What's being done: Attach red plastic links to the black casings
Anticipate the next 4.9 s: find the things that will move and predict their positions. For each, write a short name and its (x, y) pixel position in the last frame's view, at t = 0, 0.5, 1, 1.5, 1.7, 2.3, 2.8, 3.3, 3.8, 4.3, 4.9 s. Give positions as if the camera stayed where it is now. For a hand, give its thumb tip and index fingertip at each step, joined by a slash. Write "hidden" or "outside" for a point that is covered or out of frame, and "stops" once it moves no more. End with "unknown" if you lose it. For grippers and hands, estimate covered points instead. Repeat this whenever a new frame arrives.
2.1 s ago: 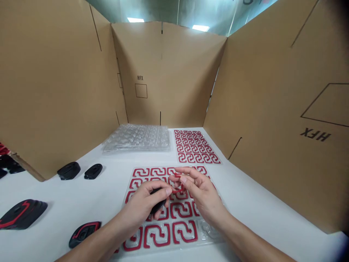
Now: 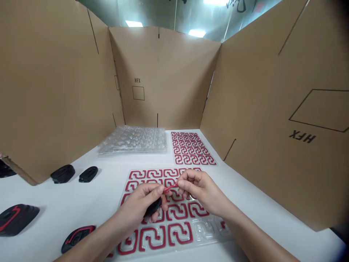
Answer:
black plastic casing: (153, 206) (154, 207) (154, 212) (156, 208) (157, 213) (156, 206) (157, 206) (156, 193) (150, 183) (154, 200) (158, 201)
red plastic link: (171, 188) (169, 190) (170, 192) (170, 195) (172, 201) (197, 228) (198, 228) (198, 228) hidden hidden hidden
left hand: (166, 185)/(170, 197) (167, 188)/(171, 196) (168, 194)/(174, 200) (169, 195)/(171, 205) (171, 201)/(172, 213) (170, 195)/(167, 208) (169, 192)/(168, 204) (159, 175)/(164, 180) (159, 189)/(160, 169) (164, 213)/(164, 194) (161, 219)/(156, 205)
right hand: (177, 182)/(181, 189) (175, 181)/(181, 192) (177, 180)/(184, 190) (175, 190)/(170, 187) (176, 196)/(176, 202) (207, 219)/(208, 225) (197, 207)/(197, 214) (179, 181)/(182, 193) (166, 198)/(165, 177) (163, 208)/(159, 203) (164, 199)/(159, 200)

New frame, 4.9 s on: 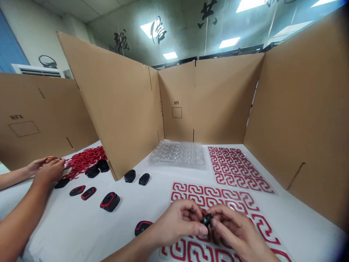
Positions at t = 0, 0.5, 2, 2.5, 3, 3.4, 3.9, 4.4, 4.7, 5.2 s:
black plastic casing: (207, 220) (206, 216) (145, 176) stops
black plastic casing: (143, 229) (143, 229) (143, 229) (149, 227) (178, 214) (209, 201) (210, 198) (209, 197) (211, 199) (213, 200)
red plastic link: (144, 224) (144, 224) (144, 224) (152, 222) (180, 214) (213, 204) (214, 201) (214, 200) (215, 201) (217, 198)
left hand: (211, 239)/(202, 224) (209, 230)/(201, 211) (150, 180)/(145, 175) (150, 229)/(152, 223) (226, 223)/(223, 201) (210, 192)/(206, 200) (213, 198)/(215, 199) (212, 197)/(215, 198) (212, 198)/(213, 197) (217, 204)/(221, 205)

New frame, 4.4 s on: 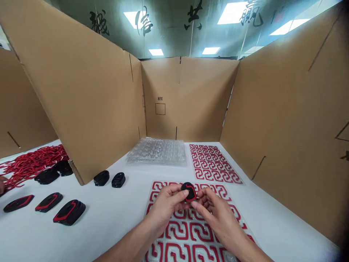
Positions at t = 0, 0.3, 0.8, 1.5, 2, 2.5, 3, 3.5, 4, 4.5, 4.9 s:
black plastic casing: (189, 192) (190, 194) (192, 194) (191, 195) (188, 197) (182, 193) (186, 194) (190, 194) (194, 200) (199, 210) (210, 215)
red plastic link: (193, 194) (194, 195) (196, 192) (195, 194) (195, 196) (197, 198) (199, 197) (205, 196) (205, 196) (208, 199) (207, 202)
left hand: (191, 191)/(194, 192) (192, 192)/(193, 191) (196, 197)/(200, 198) (193, 199)/(196, 203) (190, 198)/(187, 206) (186, 195)/(190, 196) (193, 197)/(192, 197) (192, 201)/(191, 188) (193, 209)/(198, 188) (199, 219)/(197, 203) (208, 231)/(205, 205)
right hand: (193, 201)/(195, 203) (191, 202)/(193, 209) (194, 199)/(197, 209) (194, 199)/(198, 209) (193, 200)/(198, 211) (195, 199)/(199, 209) (196, 202)/(199, 212) (200, 197)/(202, 200) (202, 195)/(198, 195) (203, 193)/(198, 191) (199, 203)/(194, 198)

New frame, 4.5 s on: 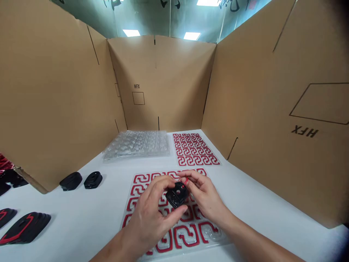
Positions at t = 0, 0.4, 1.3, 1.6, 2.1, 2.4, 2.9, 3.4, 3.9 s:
black plastic casing: (177, 194) (188, 197) (186, 204) (178, 193) (165, 186) (173, 184) (175, 188) (171, 190) (172, 193)
red plastic link: (184, 183) (184, 186) (182, 194) (182, 181) (175, 195) hidden hidden hidden (178, 192)
left hand: (178, 203)/(175, 189) (187, 212)/(184, 189) (188, 208)/(186, 190) (180, 191)/(179, 178) (167, 179)/(167, 177) (174, 187)/(174, 175) (172, 199)/(178, 182) (174, 200)/(181, 183) (174, 202)/(184, 181)
right hand: (182, 178)/(178, 176) (178, 188)/(174, 183) (178, 187)/(172, 189) (180, 180)/(178, 184) (174, 204)/(175, 211) (175, 196)/(174, 199) (181, 185)/(176, 191) (179, 194)/(185, 207) (181, 197)/(187, 208)

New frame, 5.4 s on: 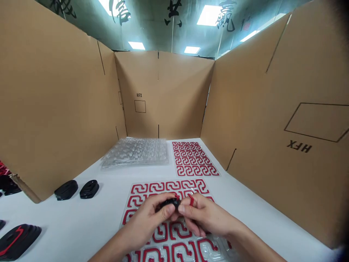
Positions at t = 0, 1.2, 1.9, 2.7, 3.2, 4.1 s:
black plastic casing: (169, 205) (169, 195) (173, 196) (172, 196) (171, 201) (170, 193)
red plastic link: (191, 201) (184, 207) (185, 196) (187, 198) (186, 196) (183, 197)
left hand: (177, 206)/(180, 208) (172, 196)/(175, 185) (175, 204)/(176, 185) (172, 201)/(177, 185) (172, 209)/(182, 191) (169, 196)/(176, 186)
right hand: (178, 206)/(186, 227) (172, 204)/(176, 228) (187, 184)/(191, 208) (178, 198)/(184, 217) (180, 198)/(185, 214) (177, 198)/(180, 197)

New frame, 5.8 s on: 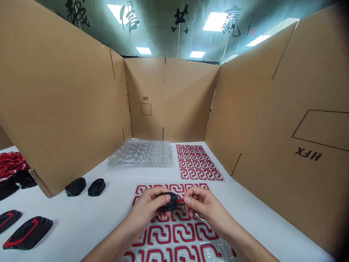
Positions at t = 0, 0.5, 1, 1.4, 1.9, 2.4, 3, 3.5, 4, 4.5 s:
red plastic link: (182, 199) (182, 199) (181, 201) (182, 198) (184, 196) (184, 194) (186, 194) (185, 192) (186, 193) (188, 191)
left hand: (173, 196)/(175, 200) (175, 198)/(173, 201) (176, 198)/(176, 200) (173, 195)/(173, 199) (173, 195)/(177, 197) (171, 195)/(174, 196) (171, 192)/(178, 192) (174, 199)/(178, 192) (175, 204)/(179, 194) (174, 204)/(179, 195)
right hand: (184, 198)/(187, 203) (184, 195)/(181, 198) (180, 200)/(181, 195) (180, 203)/(180, 198) (182, 196)/(181, 200) (184, 195)/(185, 197) (185, 193)/(184, 191) (187, 190)/(185, 194) (187, 190)/(184, 195) (185, 192)/(183, 197)

